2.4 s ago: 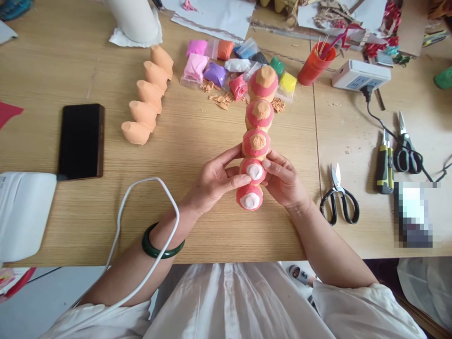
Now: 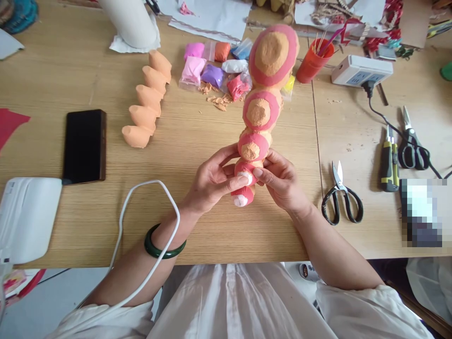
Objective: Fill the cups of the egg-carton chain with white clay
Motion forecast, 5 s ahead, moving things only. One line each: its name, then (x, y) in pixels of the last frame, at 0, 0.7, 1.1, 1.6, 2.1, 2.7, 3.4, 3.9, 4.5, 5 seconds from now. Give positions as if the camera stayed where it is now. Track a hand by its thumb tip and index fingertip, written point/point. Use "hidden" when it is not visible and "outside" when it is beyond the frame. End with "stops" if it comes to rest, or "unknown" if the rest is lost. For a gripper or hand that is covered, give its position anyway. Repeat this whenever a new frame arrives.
pink and orange egg-carton chain: (256, 137) (254, 137) (256, 139) (255, 139) (253, 146) (256, 143) (253, 145) (251, 145) (245, 146) (246, 148)
left hand: (250, 178)/(248, 147) (244, 173)/(250, 150) (241, 168)/(252, 149) (241, 164)/(251, 147) (251, 172)/(256, 143) (249, 180)/(254, 140) (242, 167)/(253, 146) (243, 168)/(250, 154) (242, 171)/(244, 164) (246, 169)/(254, 154)
right hand: (252, 168)/(249, 159) (245, 172)/(246, 165) (244, 173)/(244, 163) (245, 170)/(248, 162) (255, 162)/(248, 155) (258, 165)/(252, 154) (251, 168)/(250, 159) (246, 173)/(245, 163) (245, 169)/(244, 173) (246, 164)/(247, 169)

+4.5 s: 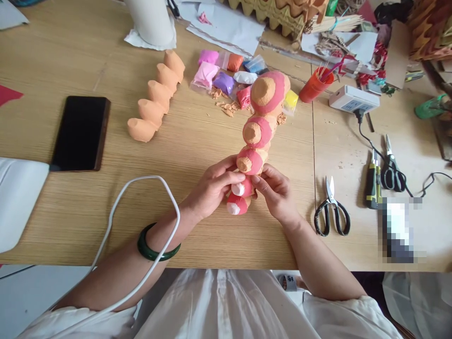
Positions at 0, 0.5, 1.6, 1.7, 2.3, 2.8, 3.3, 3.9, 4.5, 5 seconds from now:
pink and orange egg-carton chain: (253, 153) (253, 155) (260, 153) (261, 153) (257, 155) (257, 157) (258, 155) (265, 152) (257, 155) (249, 158)
left hand: (247, 176)/(249, 170) (252, 175)/(259, 161) (259, 186)/(254, 135) (258, 185)/(256, 136) (257, 181)/(250, 137) (252, 176)/(255, 140) (251, 173)/(253, 139) (255, 184)/(256, 134) (253, 177)/(248, 131) (258, 187)/(246, 140)
right hand: (251, 175)/(247, 178) (253, 170)/(251, 175) (261, 165)/(257, 167) (261, 165)/(257, 166) (259, 166)/(256, 169) (259, 165)/(256, 169) (259, 166)/(253, 165) (265, 170)/(259, 166) (256, 171)/(253, 172) (250, 166)/(249, 168)

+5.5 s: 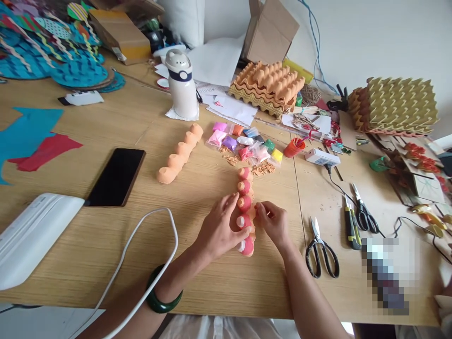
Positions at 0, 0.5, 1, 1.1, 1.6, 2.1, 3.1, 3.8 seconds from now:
pink and orange egg-carton chain: (245, 206) (243, 210) (243, 209) (242, 211) (244, 217) (238, 216) (239, 215) (242, 222)
small bag of white clay: (245, 140) (245, 140) (248, 138) (255, 140) (261, 196) (264, 196) (255, 214) (278, 221)
left hand: (246, 225)/(240, 194) (243, 220)/(249, 196) (243, 212)/(244, 193) (242, 210)/(243, 193) (238, 209)/(237, 193) (246, 216)/(256, 206) (238, 208)/(237, 192) (256, 222)/(256, 201)
right hand: (256, 202)/(255, 215) (266, 164)/(259, 164) (260, 137)/(254, 139) (268, 132)/(262, 134) (270, 199)/(266, 201) (274, 199)/(272, 200) (262, 208)/(256, 211) (291, 213)/(284, 215)

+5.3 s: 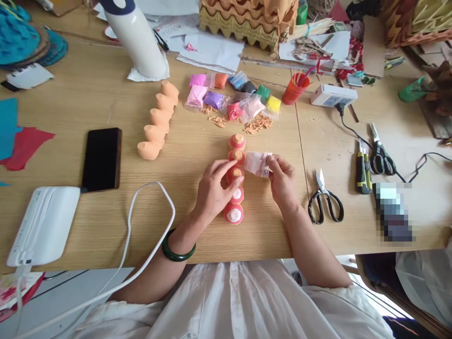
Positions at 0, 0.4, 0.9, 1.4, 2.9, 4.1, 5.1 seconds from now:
small bag of white clay: (257, 164) (253, 180) (244, 181) (243, 180) (239, 178) (242, 160) (246, 176)
left hand: (238, 174)/(238, 161) (258, 194)/(255, 155) (251, 186)/(248, 153) (249, 183)/(250, 153) (241, 178)/(247, 158) (255, 183)/(245, 189) (244, 184)/(246, 150)
right hand: (266, 152)/(262, 161) (259, 172)/(260, 176) (258, 176)/(253, 177) (257, 175)/(253, 179) (252, 179)/(251, 182) (249, 184)/(245, 186) (254, 174)/(260, 182)

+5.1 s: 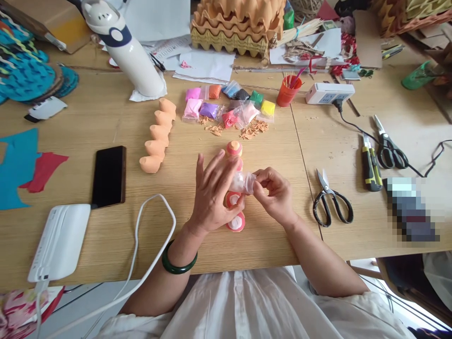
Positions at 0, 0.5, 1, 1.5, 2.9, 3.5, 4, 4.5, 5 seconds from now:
small bag of white clay: (242, 183) (237, 185) (234, 186) (235, 190) (229, 183) (229, 183) (233, 185) (231, 183) (237, 185)
left hand: (242, 190)/(238, 157) (241, 189)/(243, 163) (240, 190)/(241, 161) (242, 194)/(246, 164) (238, 187)/(240, 159) (236, 183)/(237, 156) (239, 186)/(243, 161) (236, 183)/(241, 159) (240, 188)/(246, 164)
right hand: (248, 181)/(257, 187) (251, 179)/(249, 183) (245, 189)/(236, 178) (242, 194)/(236, 185) (257, 176)/(253, 184) (254, 173)/(250, 178) (248, 181)/(243, 184) (253, 179)/(246, 179) (251, 179)/(250, 182)

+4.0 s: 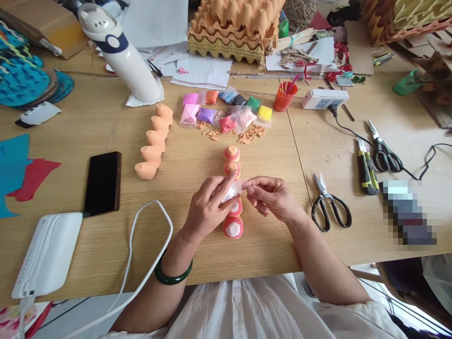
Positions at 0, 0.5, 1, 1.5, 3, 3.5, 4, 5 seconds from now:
small bag of white clay: (231, 191) (229, 189) (234, 192) (228, 188) (233, 188) (226, 203) (226, 206) (228, 210)
small pinch of white clay: (245, 189) (251, 184) (249, 187) (255, 176) hidden hidden hidden hidden
left hand: (237, 191)/(241, 168) (234, 189)/(238, 165) (238, 193)/(244, 170) (234, 188)/(234, 165) (240, 192)/(238, 168) (231, 188)/(230, 197) (230, 184)/(230, 197) (234, 191)/(235, 200)
right hand: (246, 188)/(241, 190) (251, 185)/(244, 185) (249, 185)/(248, 188) (254, 179)/(248, 175) (239, 187)/(245, 191) (231, 198)/(237, 201) (231, 201)/(241, 203) (232, 204)/(242, 205)

